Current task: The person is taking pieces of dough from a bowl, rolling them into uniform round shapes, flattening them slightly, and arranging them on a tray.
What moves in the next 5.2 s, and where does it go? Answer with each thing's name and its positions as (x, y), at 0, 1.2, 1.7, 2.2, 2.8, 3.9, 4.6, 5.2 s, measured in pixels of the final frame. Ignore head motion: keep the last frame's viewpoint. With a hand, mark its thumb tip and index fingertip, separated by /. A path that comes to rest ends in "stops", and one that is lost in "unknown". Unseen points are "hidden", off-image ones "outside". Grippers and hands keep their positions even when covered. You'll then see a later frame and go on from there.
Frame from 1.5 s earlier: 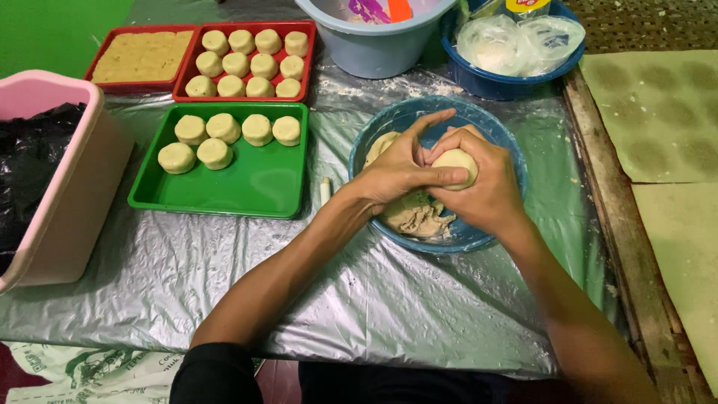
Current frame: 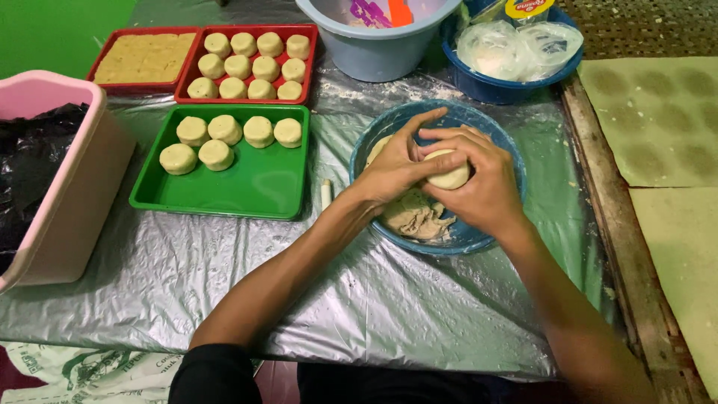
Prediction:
smooth round dough puck: (447, 168) (447, 174) (452, 163) (433, 151) (424, 150) (427, 153) stops
left hand: (457, 162)/(446, 111) (460, 173)/(450, 117) (462, 180)/(454, 114) (456, 145)/(450, 111) (463, 181)/(452, 166) (460, 183)/(453, 159) (452, 185)/(449, 165) (454, 184)/(451, 166)
right hand: (417, 174)/(423, 152) (419, 184)/(425, 162) (424, 182)/(436, 148) (418, 179)/(426, 121) (427, 163)/(417, 135) (425, 168)/(420, 121) (429, 164)/(410, 141) (434, 167)/(420, 125)

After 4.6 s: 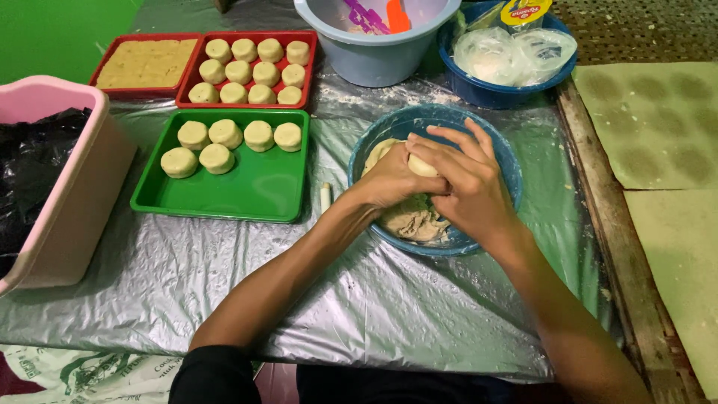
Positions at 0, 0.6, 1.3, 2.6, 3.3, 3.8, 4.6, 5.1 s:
left hand: (449, 188)/(446, 169) (451, 187)/(448, 169) (446, 185)/(444, 167) (453, 186)/(447, 168) (456, 188)/(447, 168) (460, 188)/(452, 164) (446, 149)/(443, 140) (438, 137)/(432, 126)
right hand: (426, 167)/(408, 145) (432, 170)/(417, 129) (422, 168)/(407, 145) (421, 171)/(411, 136) (440, 166)/(424, 131) (448, 169)/(427, 128) (430, 189)/(432, 115) (410, 179)/(419, 140)

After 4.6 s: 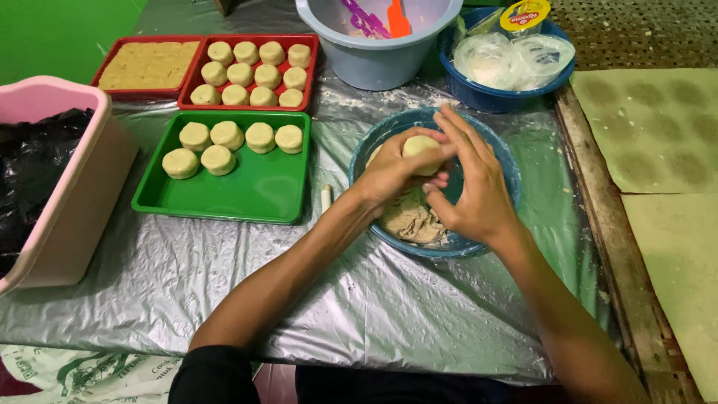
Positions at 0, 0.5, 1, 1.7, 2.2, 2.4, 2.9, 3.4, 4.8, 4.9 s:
smooth round dough puck: (422, 154) (424, 163) (429, 163) (339, 127) (269, 167) (264, 163) (260, 167) (249, 160) stops
left hand: (448, 151)/(444, 141) (439, 138)/(433, 128) (447, 173)/(429, 137) (464, 205)/(455, 205) (440, 205)/(434, 205) (429, 200)/(425, 201) (442, 198)/(435, 201) (414, 145)/(425, 146) (447, 151)/(433, 188) (447, 150)/(432, 190)
right hand: (431, 190)/(434, 117) (412, 180)/(421, 141) (433, 188)/(417, 148) (356, 166)/(336, 111) (277, 182)/(262, 162) (271, 178)/(259, 153) (269, 179)/(260, 142) (459, 113)/(448, 99) (409, 218)/(436, 206) (418, 217)/(433, 200)

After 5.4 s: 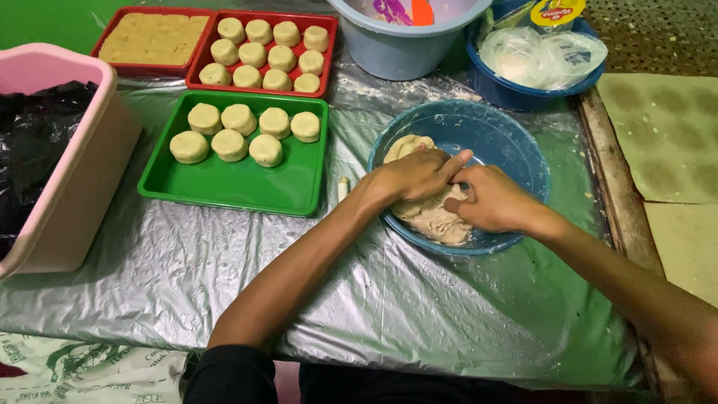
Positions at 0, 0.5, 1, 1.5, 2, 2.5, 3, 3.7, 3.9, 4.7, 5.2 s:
pale dough lump: hidden (460, 195) (455, 213) (459, 209) (457, 176) (449, 151) (434, 143) (445, 168) (445, 166) (442, 156) (428, 147)
left hand: (465, 151)/(449, 183) (462, 154)/(448, 174) (451, 115)/(450, 161) (457, 127)/(451, 163) (462, 103)/(469, 136) (501, 174)/(495, 147) (481, 139)/(448, 172) (405, 83)/(476, 135) (393, 81)/(470, 135) (470, 150)/(471, 133) (467, 130)/(443, 168)
right hand: (445, 208)/(453, 202) (453, 203)/(456, 202) (456, 238)/(455, 220) (451, 226)/(454, 211) (481, 189)/(437, 155) (451, 187)/(452, 143) (478, 150)/(483, 98) (413, 165)/(421, 122) (421, 146)/(424, 127) (469, 133)/(452, 78) (490, 114)/(479, 103)

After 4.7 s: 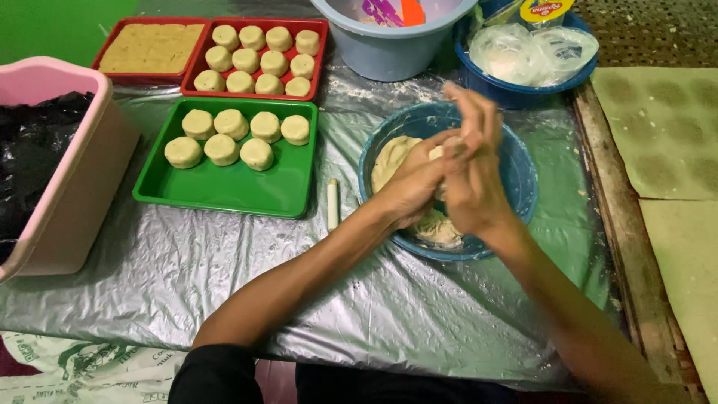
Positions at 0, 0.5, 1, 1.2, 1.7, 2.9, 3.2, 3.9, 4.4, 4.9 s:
pale dough lump: (439, 160) (426, 152) (445, 150) (469, 156) (425, 167) (437, 158) (447, 154) (460, 159) (425, 167) (422, 173)
left hand: (468, 153)/(471, 136) (464, 134)/(442, 173) (397, 91)/(466, 119) (416, 89)/(463, 120) (423, 107)/(438, 111) (438, 112)/(459, 140) (476, 163)/(458, 156) (467, 148)/(465, 160) (463, 150)/(454, 166) (441, 113)/(431, 166)
right hand: (460, 138)/(446, 83) (485, 117)/(474, 106) (427, 143)/(432, 113) (479, 122)/(459, 139) (405, 187)/(416, 161) (432, 182)/(426, 135) (454, 165)/(440, 139) (449, 162)/(437, 135) (421, 221)/(444, 103) (454, 147)/(450, 112)

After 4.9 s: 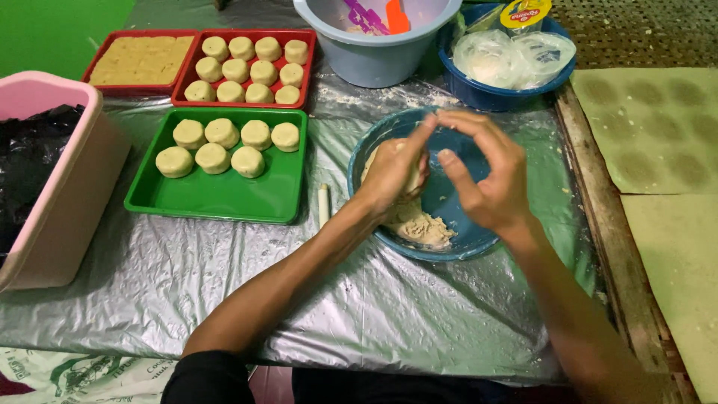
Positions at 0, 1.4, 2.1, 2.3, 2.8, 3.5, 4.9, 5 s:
pale dough lump: (412, 176) (421, 162) (409, 163) (408, 160) (421, 154) (440, 155) (451, 160) (448, 158)
left hand: (429, 118)/(421, 169) (452, 150)/(454, 132) (445, 164)/(426, 181) (444, 161)/(425, 177) (412, 130)/(432, 125) (459, 164)/(420, 130) (462, 165)/(426, 117) (458, 157)/(428, 116)
right hand: (441, 150)/(436, 116) (417, 178)/(415, 134) (459, 160)/(448, 126) (456, 163)/(440, 128) (476, 149)/(453, 119) (441, 164)/(425, 133) (422, 174)/(437, 147) (419, 184)/(428, 117)

